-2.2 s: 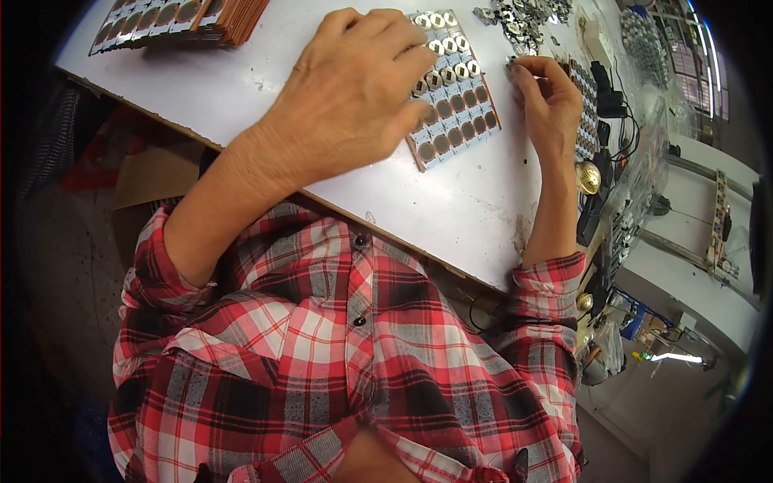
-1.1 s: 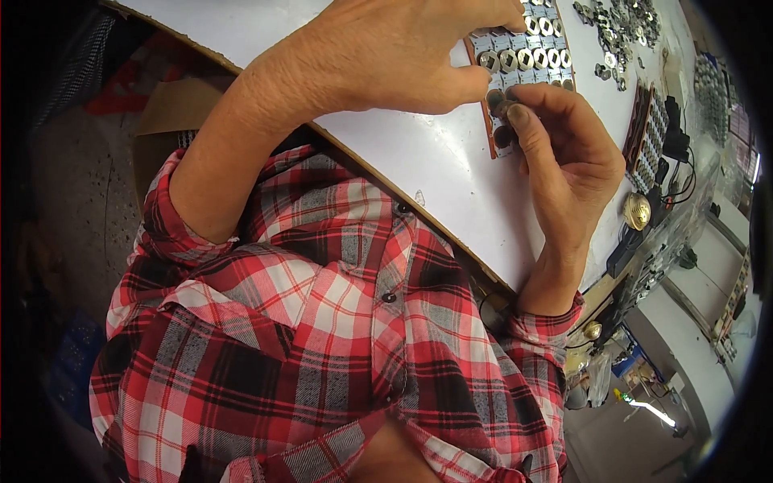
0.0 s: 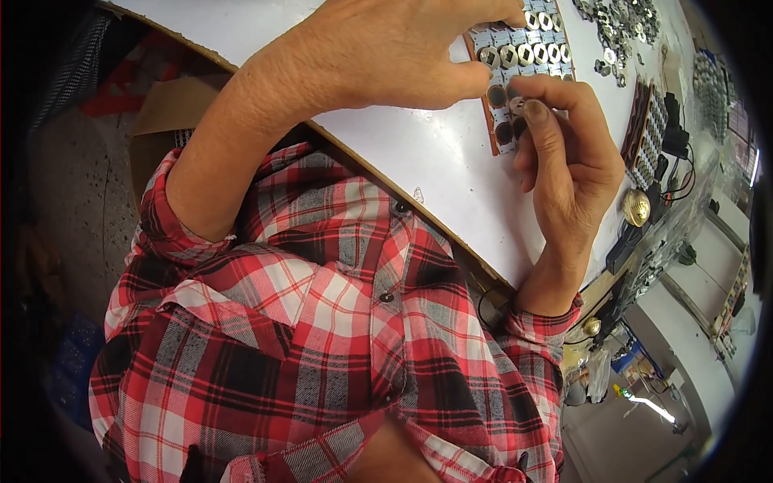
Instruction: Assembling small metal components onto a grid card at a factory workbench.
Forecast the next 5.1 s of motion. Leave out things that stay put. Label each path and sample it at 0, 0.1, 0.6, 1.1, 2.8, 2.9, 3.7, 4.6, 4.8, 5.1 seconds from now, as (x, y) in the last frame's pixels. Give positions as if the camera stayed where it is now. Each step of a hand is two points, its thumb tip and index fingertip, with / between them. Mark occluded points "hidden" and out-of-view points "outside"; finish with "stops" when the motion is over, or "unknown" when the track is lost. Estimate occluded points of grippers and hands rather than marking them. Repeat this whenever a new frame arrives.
silver metal contact clip: (518, 105) (514, 101) (502, 101) (495, 96) (489, 108) stops
silver metal contact clip: hidden hidden hidden hidden (592, 65) (592, 65) (592, 65) (595, 79) stops
left hand: (477, 53)/(503, 11) (487, 61)/(512, 16) (489, 60)/(512, 14) (485, 58)/(509, 14) (480, 64)/(507, 21) (481, 65)/(507, 20) (503, 73)/(529, 24) (486, 71)/(514, 28) (482, 71)/(507, 25) (473, 66)/(492, 25)
right hand: (526, 105)/(523, 84) (526, 102)/(520, 84) (520, 112)/(516, 96) (513, 104)/(510, 88) (527, 105)/(524, 89) (528, 107)/(527, 91) (519, 107)/(517, 93) (607, 83)/(601, 73) (602, 85)/(600, 71) (599, 83)/(591, 71)

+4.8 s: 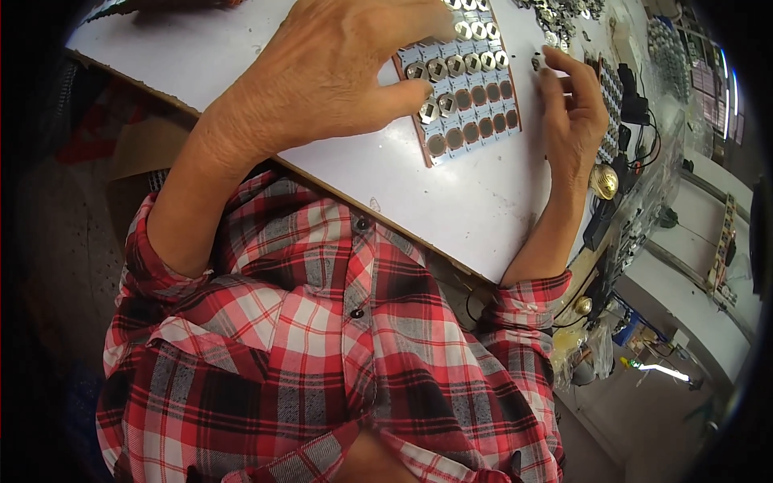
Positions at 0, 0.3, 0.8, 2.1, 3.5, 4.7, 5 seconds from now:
silver metal contact clip: (536, 62) (534, 66) (478, 108) (463, 100) stops
silver metal contact clip: hidden hidden hidden hidden (538, 98) (505, 91) (488, 93)
left hand: (420, 77)/(439, 27) (413, 73)/(427, 29) (422, 74)/(439, 25) (446, 70)/(472, 25) (434, 67)/(467, 31) (412, 70)/(438, 28) (415, 73)/(437, 28)
right hand: (549, 68)/(545, 54) (544, 66)/(535, 56) (489, 103)/(481, 93) (472, 109)/(472, 97) (531, 106)/(533, 88) (510, 101)/(508, 73) (494, 101)/(496, 84)

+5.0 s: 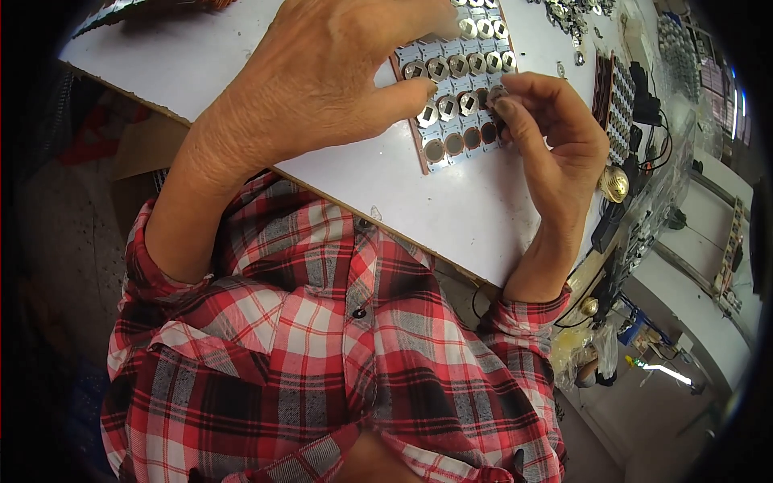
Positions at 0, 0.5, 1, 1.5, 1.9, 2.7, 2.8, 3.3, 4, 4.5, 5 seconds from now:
silver metal contact clip: (496, 95) (487, 100) (486, 96) stops
silver metal contact clip: (560, 69) (560, 69) (560, 69) (560, 69) (558, 64) (555, 72) (557, 74) (534, 92) (501, 100) (499, 94) (505, 91)
left hand: (418, 72)/(441, 24) (438, 68)/(463, 23) (447, 88)/(479, 34) (439, 75)/(461, 27) (436, 63)/(463, 31) (407, 70)/(431, 25) (416, 72)/(441, 25) (442, 87)/(478, 42) (453, 87)/(470, 23) (438, 106)/(455, 26) (422, 109)/(451, 39)
right hand: (502, 101)/(505, 83) (492, 104)/(493, 92) (491, 105)/(493, 88) (477, 114)/(477, 93) (561, 78)/(564, 57) (564, 69)/(559, 67) (564, 66)/(561, 68) (550, 86)/(539, 73) (511, 92)/(509, 79) (503, 101)/(503, 86) (572, 70)/(575, 59)

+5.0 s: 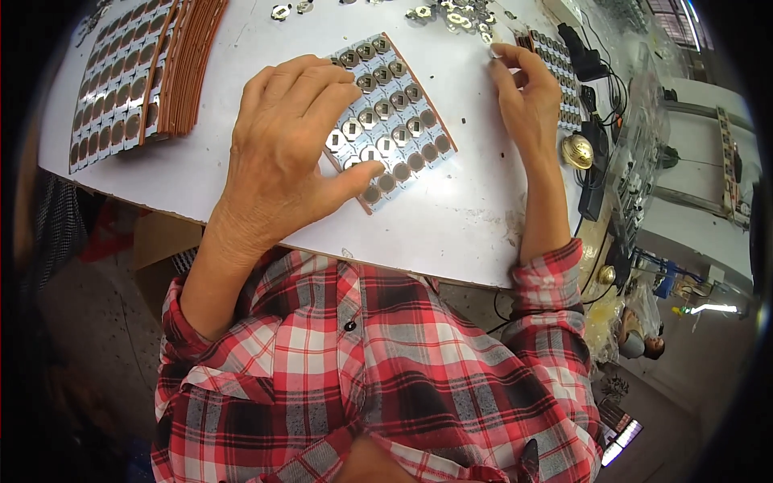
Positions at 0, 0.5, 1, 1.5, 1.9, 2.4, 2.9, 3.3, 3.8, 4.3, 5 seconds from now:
silver metal contact clip: (494, 51) (481, 74) (458, 89) (428, 116) (426, 112) (426, 112) (427, 111) (422, 101) stops
silver metal contact clip: hidden hidden hidden hidden hidden hidden hidden hidden (501, 63) (437, 100) (414, 151)
left hand: (360, 158)/(355, 97) (355, 156)/(352, 93) (350, 153)/(355, 91) (350, 150)/(361, 85) (352, 149)/(362, 84) (352, 150)/(364, 83) (353, 155)/(369, 88) (357, 158)/(368, 93) (360, 148)/(358, 88) (353, 144)/(362, 84) (360, 143)/(361, 71)
right hand: (493, 63)/(493, 50) (487, 69)/(490, 67) (459, 92)/(456, 69) (442, 116)/(429, 113) (437, 109)/(425, 109) (435, 105)/(429, 92) (436, 107)/(431, 101) (457, 60)/(453, 34) (495, 67)/(494, 54) (447, 99)/(443, 92) (422, 146)/(411, 142)

